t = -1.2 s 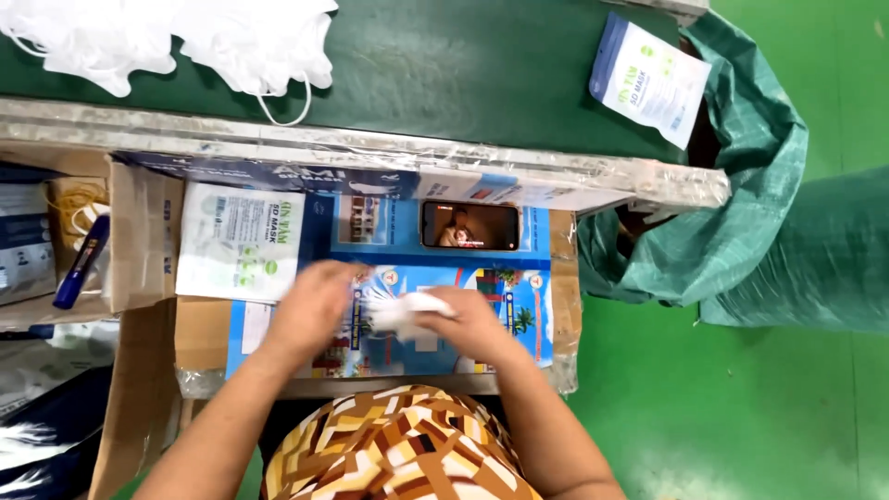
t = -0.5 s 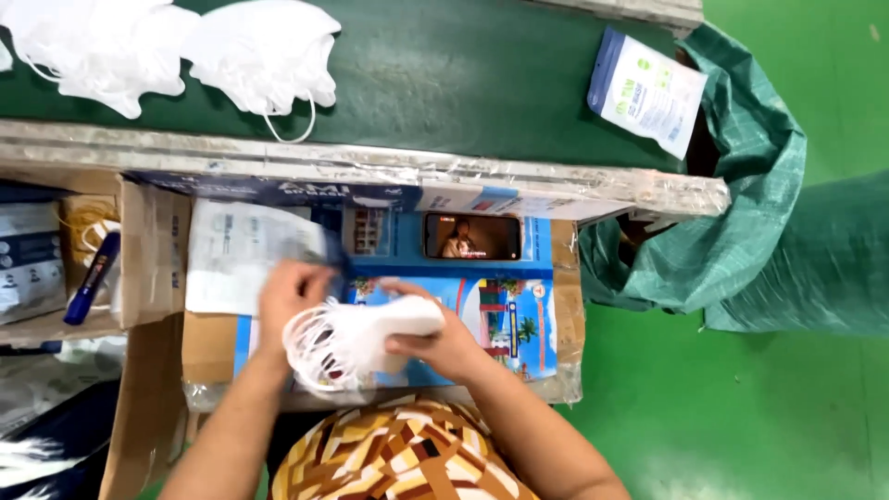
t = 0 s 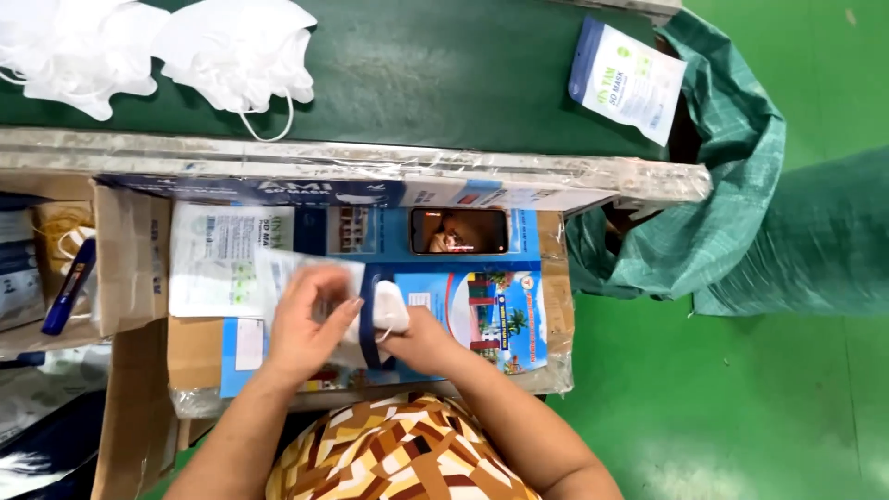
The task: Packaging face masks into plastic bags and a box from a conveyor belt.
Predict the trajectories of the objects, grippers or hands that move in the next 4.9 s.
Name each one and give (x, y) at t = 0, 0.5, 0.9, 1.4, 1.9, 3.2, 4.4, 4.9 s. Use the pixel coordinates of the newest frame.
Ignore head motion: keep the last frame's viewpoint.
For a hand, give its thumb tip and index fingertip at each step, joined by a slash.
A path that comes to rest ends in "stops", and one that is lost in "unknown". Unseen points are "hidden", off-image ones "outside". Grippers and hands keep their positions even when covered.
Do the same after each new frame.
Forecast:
white plastic mask bag with blue top: (320, 303) (324, 327) (354, 345) (367, 345) (621, 106) hidden hidden hidden
stack of white face masks: (239, 50) (239, 50) (239, 50) (239, 50) (397, 68) (376, 307) (404, 288) (388, 294)
white plastic mask bag with blue top: (243, 256) (243, 256) (243, 256) (243, 256) (243, 256) (243, 256) (239, 258) (307, 261)
left hand: (361, 302)/(352, 288) (363, 300)/(362, 296) (361, 317)/(360, 305) (364, 317)/(363, 310) (431, 117)/(387, 51) (356, 318)/(373, 270) (304, 266)/(291, 241) (338, 306)/(328, 301)
right hand: (376, 338)/(369, 327) (374, 344)/(368, 337) (382, 340)/(378, 323) (393, 327)/(400, 322) (455, 291)/(445, 282) (379, 325)/(397, 273) (418, 311)/(412, 284) (381, 297)/(384, 286)

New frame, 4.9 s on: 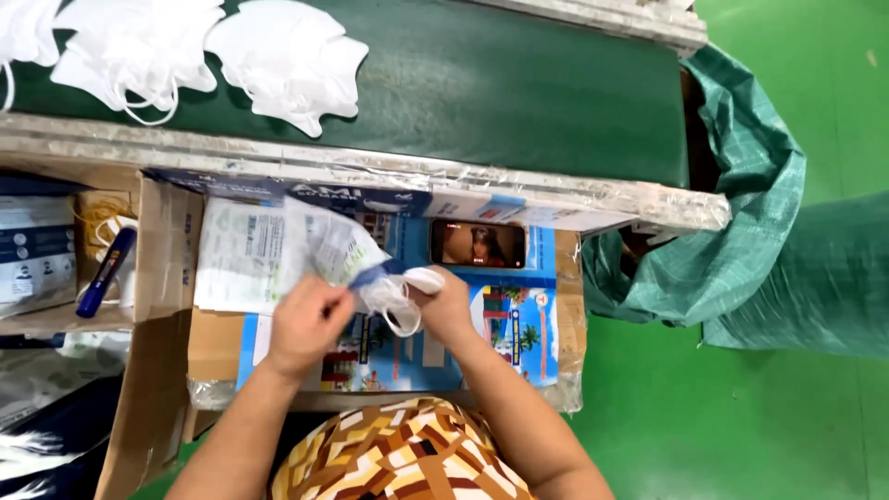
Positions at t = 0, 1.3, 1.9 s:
stack of white face masks: (403, 292) (448, 311) (417, 292)
white plastic mask bag with blue top: (333, 253) (300, 278) (268, 250)
left hand: (355, 301)/(346, 295) (277, 247)/(264, 232) (344, 269)/(327, 241)
right hand: (395, 295)/(398, 284) (483, 334)/(468, 316) (441, 315)/(429, 283)

